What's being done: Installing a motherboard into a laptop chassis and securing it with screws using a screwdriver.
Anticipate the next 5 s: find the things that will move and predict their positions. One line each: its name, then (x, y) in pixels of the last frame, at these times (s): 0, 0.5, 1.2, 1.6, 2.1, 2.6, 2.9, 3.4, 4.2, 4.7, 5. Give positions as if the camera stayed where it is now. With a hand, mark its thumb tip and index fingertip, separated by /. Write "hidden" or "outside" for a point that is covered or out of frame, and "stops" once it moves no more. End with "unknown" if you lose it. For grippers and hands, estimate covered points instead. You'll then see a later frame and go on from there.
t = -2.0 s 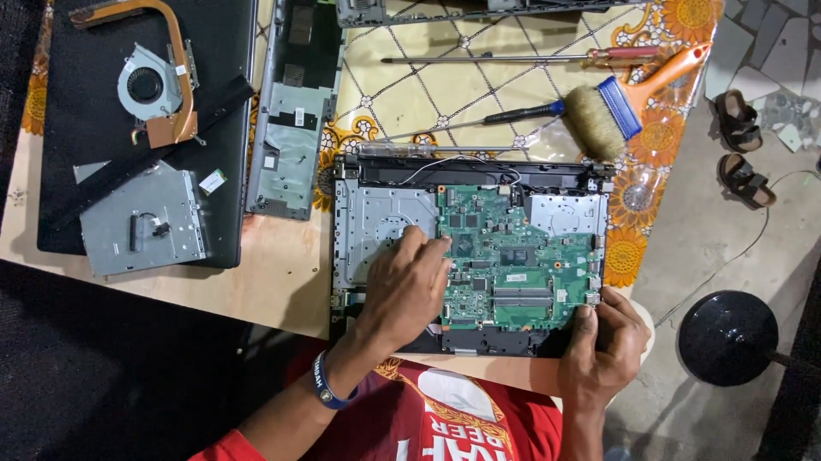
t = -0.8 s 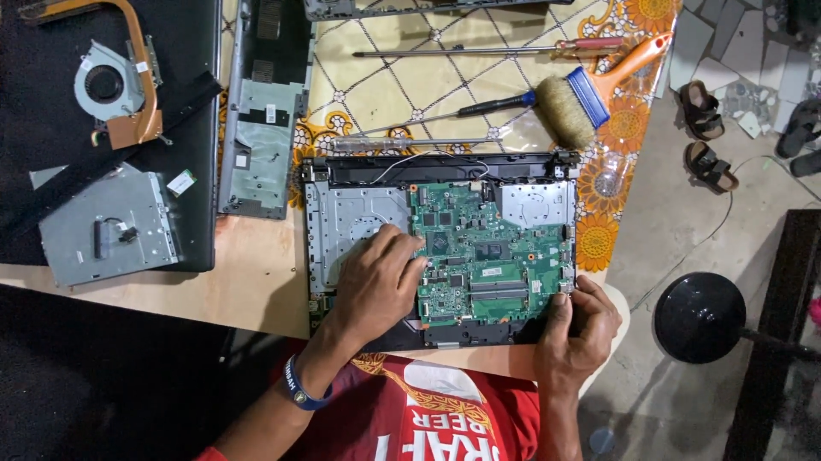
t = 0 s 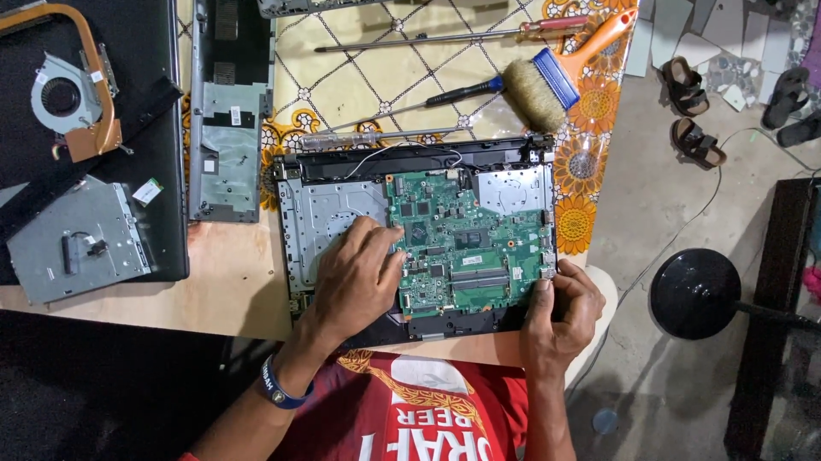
left hand: (400, 252)/(400, 232) (398, 248)/(399, 230) (402, 245)/(401, 220) (401, 240)/(398, 216) (392, 248)/(393, 227) (394, 261)/(394, 228) (406, 286)/(399, 232) (411, 303)/(411, 251) (411, 305)/(409, 252) (415, 307)/(409, 251) (416, 310)/(410, 253)
right hand: (542, 283)/(550, 283) (542, 280)/(549, 276) (549, 286)/(556, 271) (550, 282)/(564, 267) (536, 282)/(549, 273) (540, 287)/(547, 272) (540, 295)/(553, 268) (537, 290)/(553, 265) (548, 291)/(550, 269) (547, 289)/(550, 271) (550, 292)/(550, 280)

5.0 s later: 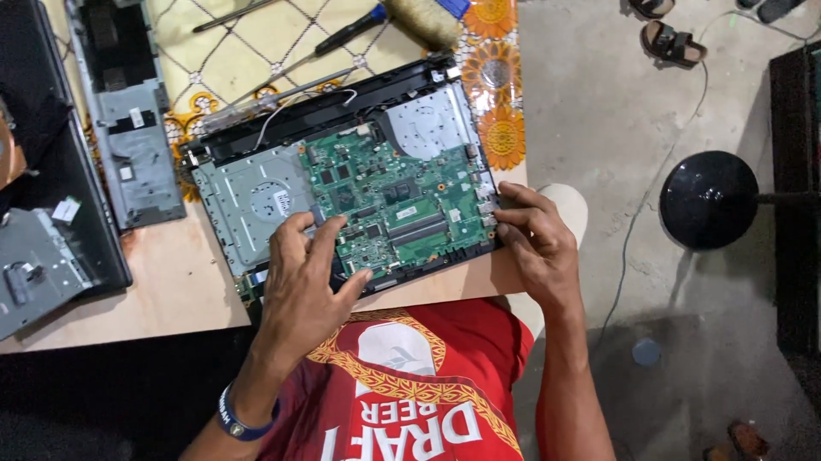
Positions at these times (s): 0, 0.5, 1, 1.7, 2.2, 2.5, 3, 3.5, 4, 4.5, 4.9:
left hand: (365, 274)/(343, 220) (348, 253)/(315, 209) (342, 246)/(313, 208) (346, 251)/(333, 217) (353, 255)/(336, 218) (371, 274)/(352, 220) (370, 267)/(358, 223) (396, 256)/(400, 226) (423, 266)/(421, 224) (417, 273)/(420, 223) (416, 276)/(414, 222)
right hand: (497, 226)/(491, 214) (498, 224)/(481, 211) (488, 211)/(484, 206) (492, 216)/(493, 210) (499, 243)/(495, 218) (501, 238)/(502, 216) (501, 239)/(504, 222) (501, 232)/(504, 216) (494, 226)/(497, 211) stops

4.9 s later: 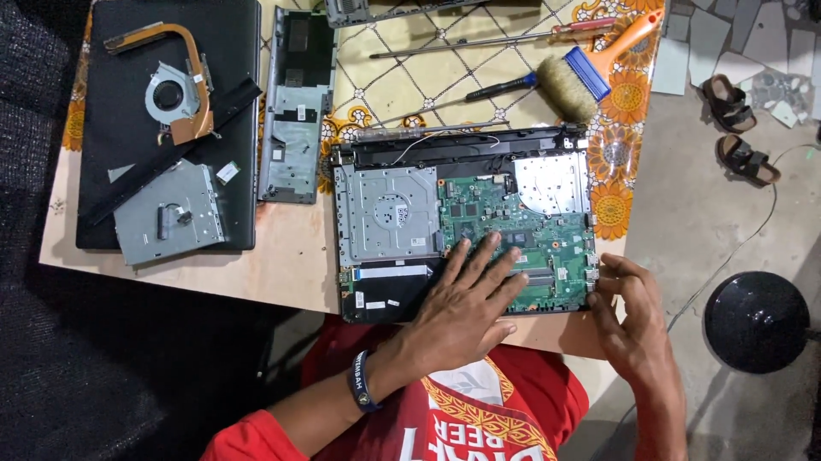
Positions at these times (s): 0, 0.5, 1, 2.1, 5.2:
left hand: (512, 326)/(523, 275) (498, 313)/(492, 259) (497, 309)/(491, 259) (481, 282)/(468, 221) unknown

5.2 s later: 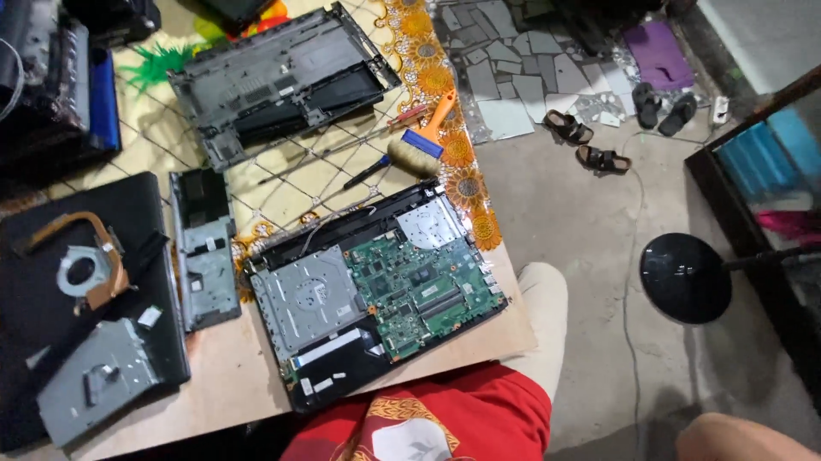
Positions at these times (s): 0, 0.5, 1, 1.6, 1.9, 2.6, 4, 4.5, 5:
screwdriver with black and blue handle: (350, 183) (350, 183) (350, 183) (350, 183) (350, 183) (350, 183) (379, 320) (498, 296) (553, 312)

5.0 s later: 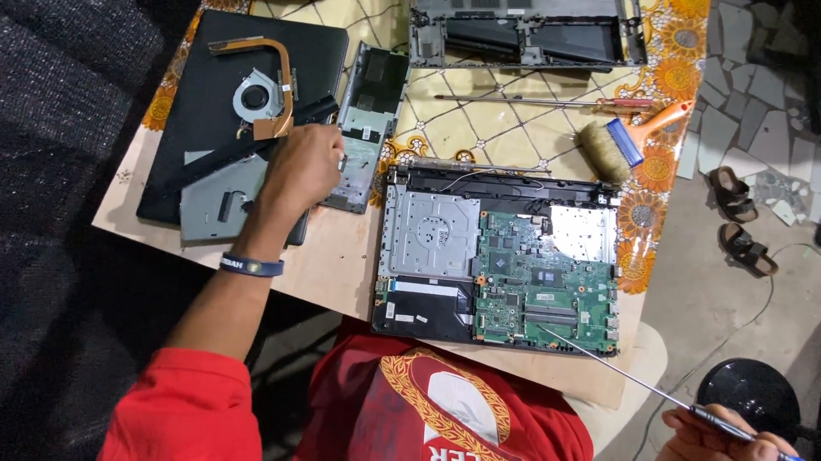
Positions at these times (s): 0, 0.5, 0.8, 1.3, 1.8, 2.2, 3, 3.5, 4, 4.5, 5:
screwdriver with black and blue handle: (698, 411) (694, 406) (699, 406) (701, 405) (644, 360) (636, 335) (631, 332) stops
left hand: (328, 153)/(337, 166) (334, 177)/(340, 182) (329, 175)/(339, 180) (330, 183)/(339, 185) (384, 240)/(391, 232) (384, 250)/(390, 239) stops
right hand: (770, 441)/(763, 417) (775, 442)/(775, 418) (780, 450)/(772, 426) (781, 449)/(778, 425) (691, 369)/(700, 368) (685, 348)/(704, 348) (676, 345)/(694, 344) stops

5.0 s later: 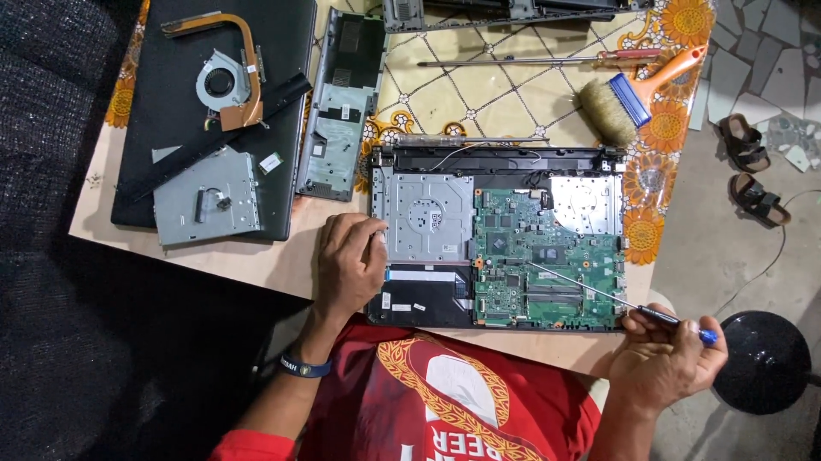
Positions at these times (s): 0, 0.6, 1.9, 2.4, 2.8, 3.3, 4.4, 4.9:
screwdriver with black and blue handle: (643, 310) (642, 309) (641, 309) (642, 309) (638, 309) (653, 321) (647, 328) (649, 331)
left hand: (377, 238)/(383, 222) (377, 238)/(382, 224) (376, 237)/(382, 224) (351, 178)/(354, 169) (343, 144)/(342, 152) (342, 141)/(331, 135) (336, 130)/(332, 124) (334, 128)/(334, 117)
right hand: (695, 323)/(713, 323) (693, 325)/(712, 323) (693, 326)/(712, 322) (693, 326)/(712, 322) (686, 323)/(707, 319) (708, 345)/(711, 340) (693, 350)/(700, 338) (690, 352)/(699, 337)

